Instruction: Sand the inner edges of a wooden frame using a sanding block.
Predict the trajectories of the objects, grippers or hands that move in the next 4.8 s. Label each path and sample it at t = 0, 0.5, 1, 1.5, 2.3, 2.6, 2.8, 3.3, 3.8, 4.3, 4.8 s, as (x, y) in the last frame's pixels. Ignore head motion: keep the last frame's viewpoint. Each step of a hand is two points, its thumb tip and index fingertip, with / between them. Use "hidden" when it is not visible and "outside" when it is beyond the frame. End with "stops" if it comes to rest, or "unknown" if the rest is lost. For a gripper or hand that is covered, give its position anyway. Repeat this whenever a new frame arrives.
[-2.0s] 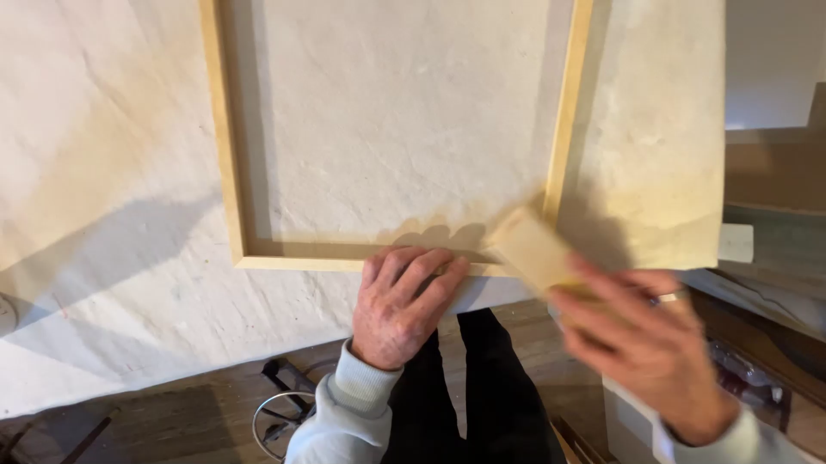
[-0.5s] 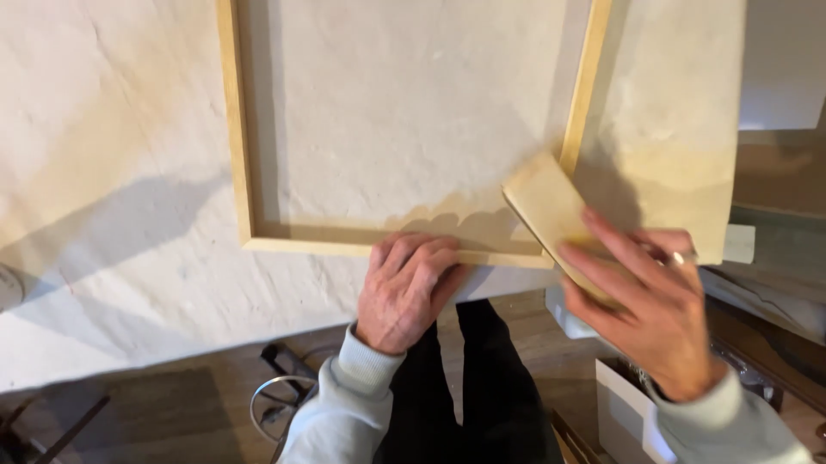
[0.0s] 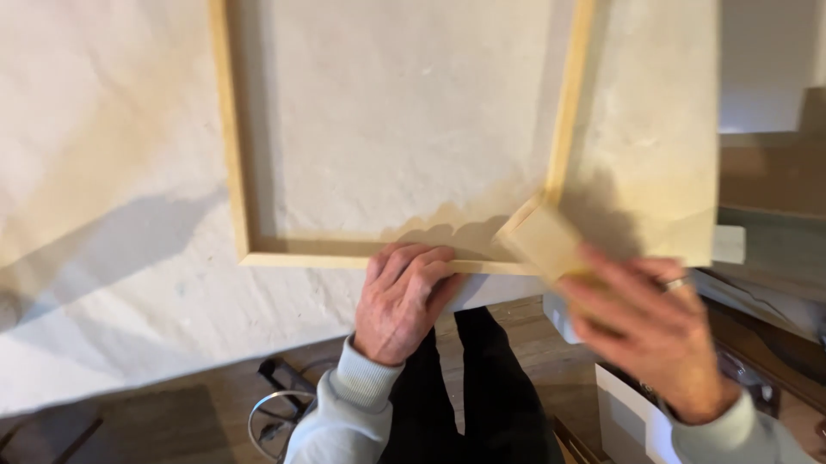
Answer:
yellow sanding block: (572, 273) (595, 372) (606, 423) (687, 372) (544, 245) (534, 252) (523, 217) (570, 230) (531, 252) (522, 224) (566, 219)
left hand: (458, 273)/(447, 261) (477, 332)/(492, 309) (506, 339)/(525, 308) (514, 332)/(529, 312) (474, 296)/(482, 265) (474, 296)/(482, 264) (475, 296)/(484, 264) (474, 296)/(484, 264) (474, 295)/(485, 264) (477, 299)/(484, 269) (479, 296)/(480, 271)

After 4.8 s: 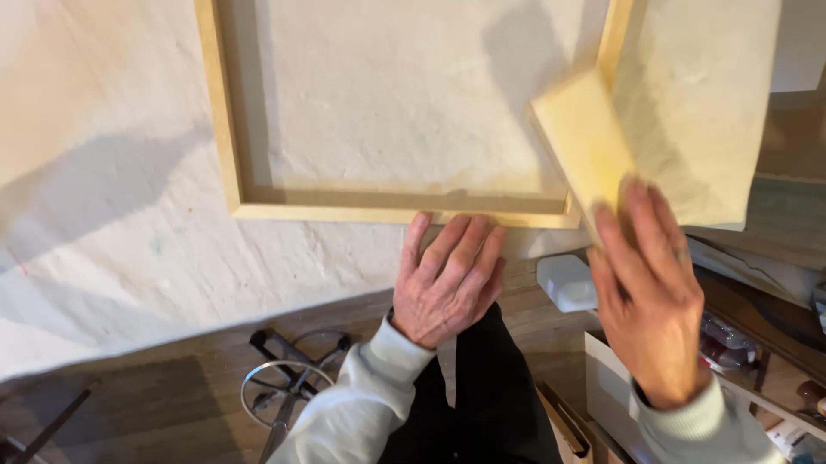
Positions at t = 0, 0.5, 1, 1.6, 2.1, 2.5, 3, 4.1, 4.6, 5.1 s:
yellow sanding block: (596, 168) (546, 213) (541, 176) (548, 205) (560, 173) (538, 214) (541, 192) (559, 166) (588, 155) (601, 180)
right hand: (577, 255)/(572, 222) (574, 264)/(568, 236) (572, 258)/(570, 227) (580, 268)/(573, 236) (573, 264)/(567, 231) (574, 269)/(569, 237) (574, 266)/(567, 235) (555, 260)/(569, 223) (562, 251)/(576, 219) (569, 260)/(581, 234)

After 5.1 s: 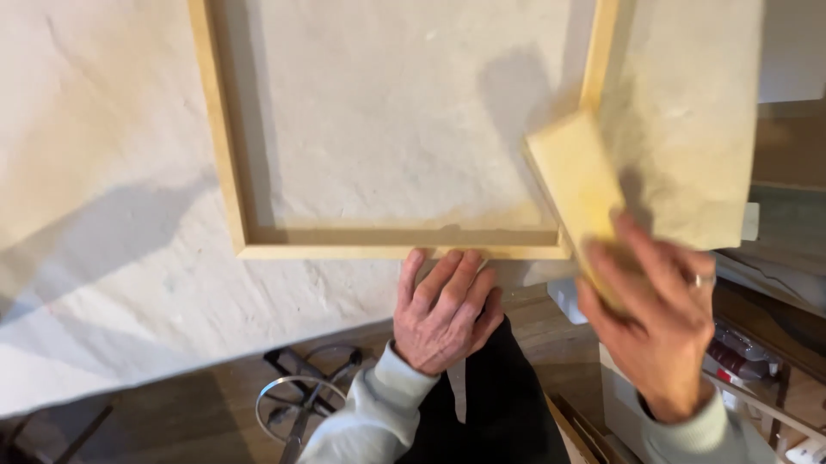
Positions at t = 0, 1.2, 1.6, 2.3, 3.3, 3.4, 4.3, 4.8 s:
yellow sanding block: (590, 209) (578, 186) (541, 215) (601, 221) (688, 358) (672, 361) (703, 357) (722, 358)
left hand: (492, 287)/(489, 267) (489, 288)/(486, 266) (490, 286)/(487, 266) (487, 287)/(484, 267) (505, 320)/(514, 306) (517, 324)/(530, 301) (531, 298)/(547, 253) (506, 282)/(506, 270)
right hand: (562, 287)/(572, 263) (562, 278)/(572, 252) (558, 294)/(565, 267) (597, 292)/(595, 280) (687, 387)/(696, 357) (676, 396)/(688, 362) (698, 416)/(721, 362) (712, 399)/(737, 355)

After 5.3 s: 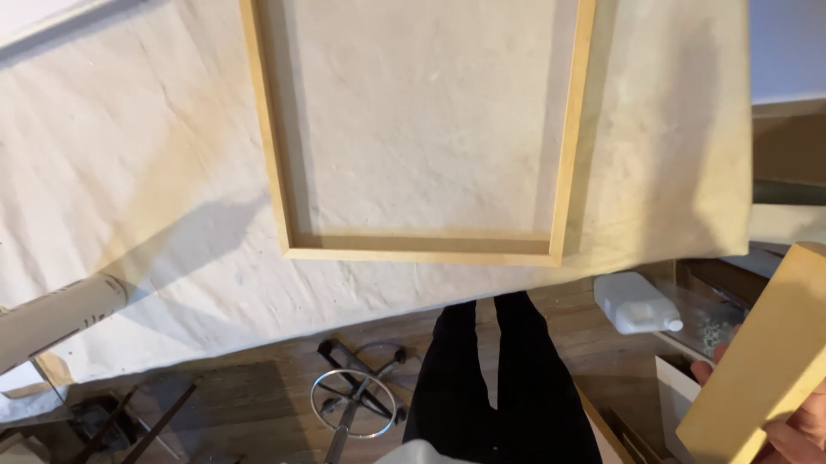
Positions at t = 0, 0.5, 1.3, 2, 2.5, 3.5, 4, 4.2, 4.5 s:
yellow sanding block: (761, 358) outside (671, 434) (432, 301) (384, 261) (396, 247) (405, 258) (378, 278) (368, 279)
light wooden frame: (421, 103) (421, 103) (400, 64) (487, 245) (511, 331) (502, 357) stops
right hand: (748, 405)/(771, 343) (817, 402)/outside outside/(716, 424) (455, 369)/(438, 344) (404, 313)/(373, 284) (422, 312)/(390, 285) (418, 307)/(394, 278) (402, 329)/(374, 301) (390, 327)/(364, 305)

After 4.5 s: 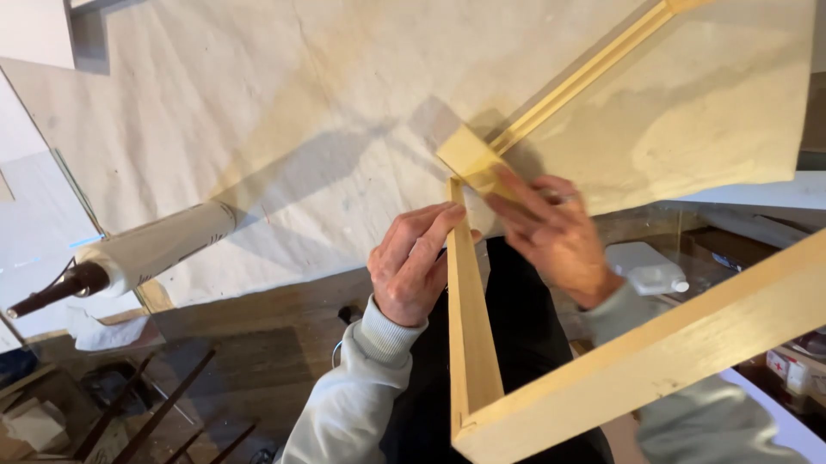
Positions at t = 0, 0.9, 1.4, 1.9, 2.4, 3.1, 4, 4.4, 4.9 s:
yellow sanding block: (488, 174) (486, 176) (492, 154) (522, 143) (489, 181) (525, 148) (520, 163) (524, 134) (496, 180)
light wooden frame: (630, 217) (637, 205) (641, 202) (637, 208) (639, 210) (637, 210) (645, 203) (647, 200) (654, 190)
right hand: (502, 218)/(486, 195) (512, 222)/(492, 197) (524, 214)/(503, 173) (535, 214)/(515, 181) (515, 229)/(498, 203) (539, 221)/(514, 184) (532, 225)/(523, 191) (541, 193)/(523, 164) (527, 230)/(506, 205)

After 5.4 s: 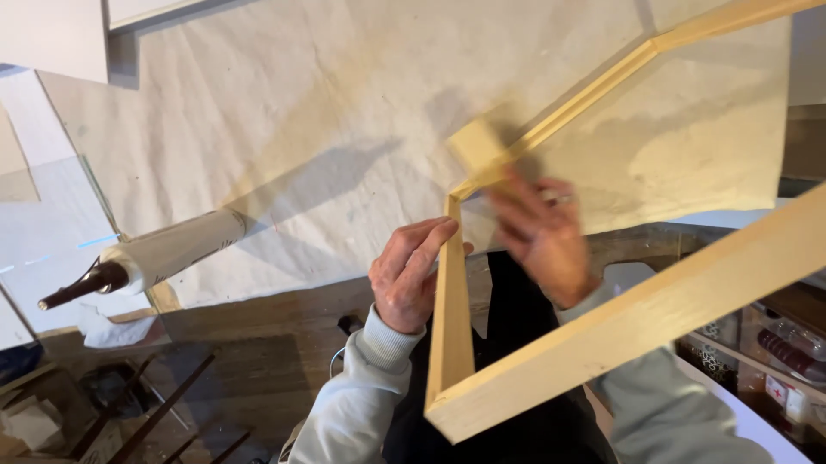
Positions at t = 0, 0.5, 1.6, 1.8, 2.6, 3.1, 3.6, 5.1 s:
yellow sanding block: (492, 168) (502, 163) (482, 191) (470, 177) (513, 165) (476, 197) (542, 139) (508, 188)
light wooden frame: (619, 213) (622, 214) (631, 212) (631, 212) (639, 191) (642, 177) (639, 160) (627, 266)
left hand: (465, 245)/(448, 221) (466, 247)/(448, 222) (449, 221)/(444, 193) (450, 220)/(443, 195) (450, 211)/(440, 200) (454, 215)/(441, 205) (449, 211)/(442, 203) (448, 240)/(453, 228)
right hand: (508, 233)/(495, 201) (509, 224)/(495, 194) (500, 235)/(487, 214) (495, 221)/(482, 194) (520, 216)/(504, 191) (501, 235)/(490, 210) (543, 200)/(534, 173) (531, 246)/(527, 220)

